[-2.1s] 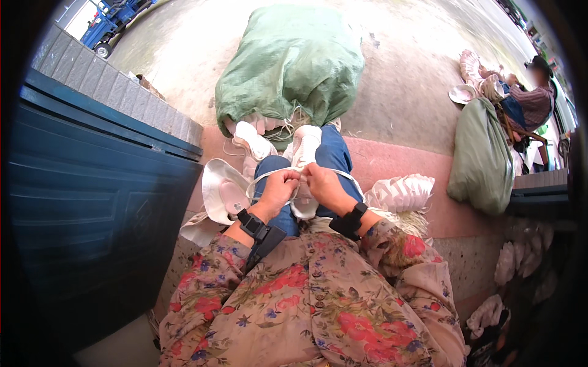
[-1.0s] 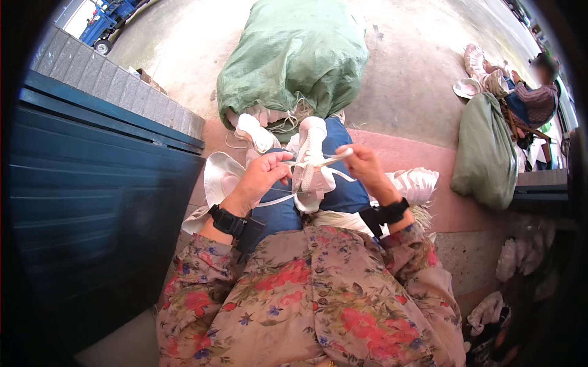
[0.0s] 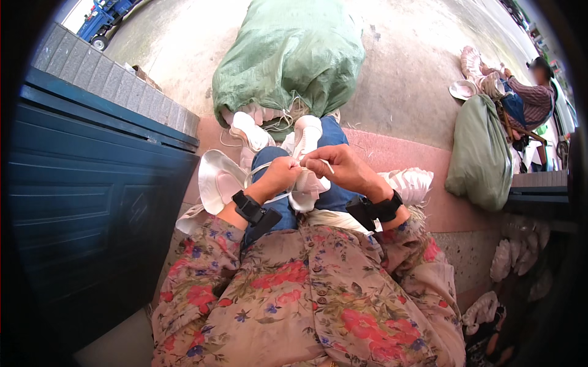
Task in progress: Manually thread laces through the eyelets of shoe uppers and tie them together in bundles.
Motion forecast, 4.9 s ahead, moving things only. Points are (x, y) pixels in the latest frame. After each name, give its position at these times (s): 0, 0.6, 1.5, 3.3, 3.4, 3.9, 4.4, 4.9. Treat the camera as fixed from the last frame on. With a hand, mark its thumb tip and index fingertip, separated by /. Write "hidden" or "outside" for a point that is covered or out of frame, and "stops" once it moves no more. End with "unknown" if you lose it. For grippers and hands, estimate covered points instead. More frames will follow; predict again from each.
flat white shoelace: (307, 163) (317, 161) (314, 165) (282, 162) (281, 163) (301, 162) (309, 162) (301, 164)
left hand: (301, 170)/(301, 175) (307, 169)/(308, 175) (307, 166)/(307, 167) (219, 141)/(224, 138) (200, 133)/(204, 130) (292, 166)/(292, 160) (309, 164)/(311, 159) (292, 159)/(295, 148)
right hand: (310, 162)/(306, 165) (341, 142)/(331, 146) (326, 169)/(325, 160) (320, 170)/(316, 162) (319, 167)/(313, 160) (324, 166)/(320, 157) (318, 156)/(312, 151) (312, 165)/(306, 163)

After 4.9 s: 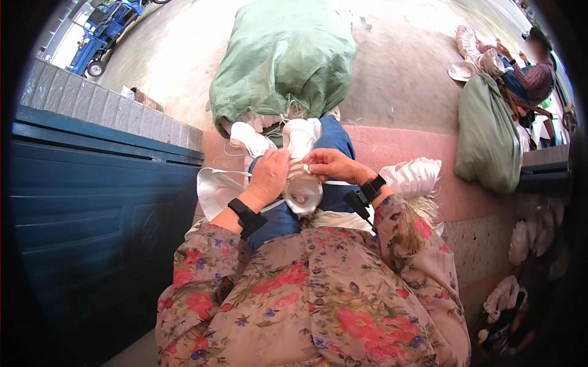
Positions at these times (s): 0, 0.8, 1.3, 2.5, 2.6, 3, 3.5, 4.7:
left hand: (289, 165)/(290, 154) (245, 178)/(244, 170) (282, 174)/(281, 173) (174, 146)/(180, 125) (173, 144)/(176, 118) (148, 114)/(158, 110) (254, 172)/(259, 175) (281, 174)/(278, 173)
right hand: (309, 169)/(303, 167) (321, 165)/(321, 157) (344, 168)/(347, 169) (440, 136)/(439, 131) (400, 151)/(399, 147) (329, 180)/(332, 184) (328, 178)/(328, 178) (321, 176)/(326, 176)

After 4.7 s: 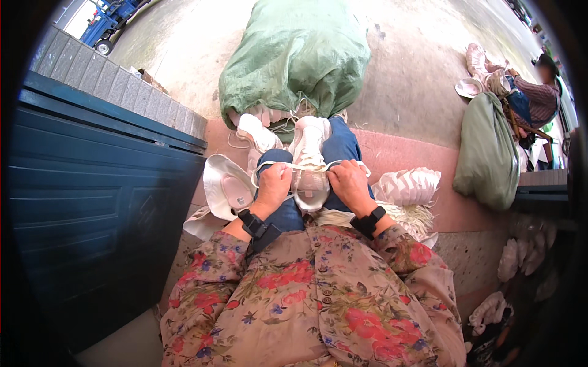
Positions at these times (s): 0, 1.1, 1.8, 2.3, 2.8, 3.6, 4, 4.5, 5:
left hand: (290, 169)/(287, 168) (289, 168)/(291, 151) (291, 164)/(288, 149) (286, 163)/(286, 148) (294, 164)/(297, 152) (236, 114)/(245, 114) (276, 168)/(279, 174) (283, 180)/(284, 179) (283, 183)/(282, 181)
right hand: (330, 174)/(333, 175) (331, 173)/(329, 171) (332, 171)/(329, 173) (302, 178)/(304, 177) (416, 146)/(407, 143) (430, 127)/(425, 128) (335, 193)/(330, 191) (333, 185)/(333, 187) (330, 181)/(335, 182)

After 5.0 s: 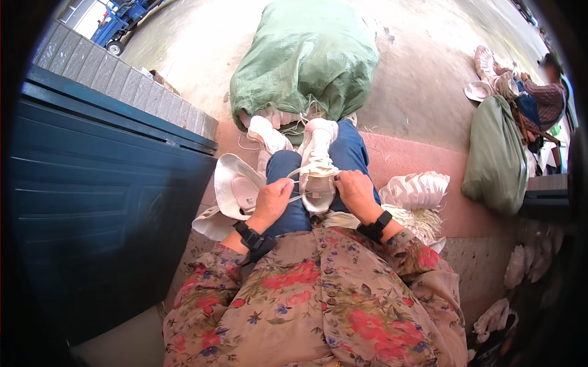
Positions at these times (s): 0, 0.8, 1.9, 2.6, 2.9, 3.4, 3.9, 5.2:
white shoe upper with lacing: (318, 178) (316, 176) (347, 163) (328, 167) (326, 169) (317, 174) (293, 183) (270, 166)
unlaced white shoe upper: (238, 186) (238, 186) (238, 186) (238, 186) (238, 186) (238, 186) (238, 186) (287, 194)
nested stack of white shoe uppers: (212, 223) (212, 223) (212, 223) (212, 223) (212, 223) (212, 223) (212, 223) (226, 206)
left hand: (290, 184)/(290, 182) (302, 183)/(298, 181) (301, 243)/(292, 240) outside outside (208, 263)/(226, 260) (213, 155)/(218, 138) (242, 198)/(250, 198)
right hand: (337, 182)/(342, 183) (333, 184)/(340, 186) (356, 152)/(357, 148) (299, 191)/(296, 188) (302, 194)/(300, 192) (303, 197)/(301, 194) (309, 201)/(308, 198) (290, 180)/(284, 179)

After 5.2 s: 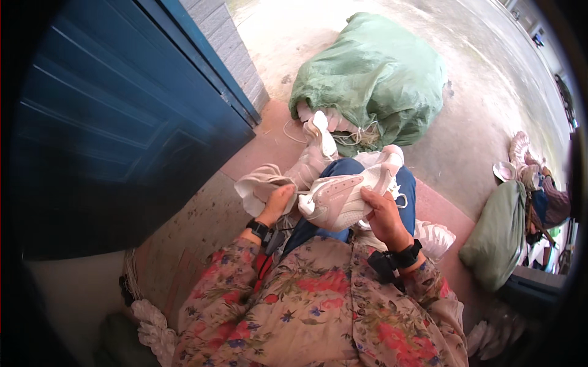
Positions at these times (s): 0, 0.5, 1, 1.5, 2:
white shoe upper with lacing: (388, 183) (388, 183) (432, 188) (405, 189) (410, 193)
unlaced white shoe upper: (340, 200) (383, 199) (369, 183) (340, 165) (339, 177)
nested stack of white shoe uppers: (269, 186) (268, 156) (311, 172) stops
left hand: (287, 185)/(293, 188) (300, 163)/(288, 174) (360, 221)/(371, 201) (356, 186)/(358, 178) (345, 202)/(351, 193)
right hand: (365, 191)/(357, 187) (412, 197)/(400, 189) (415, 186)/(404, 178) (383, 199)/(371, 200) (390, 195)/(385, 189)

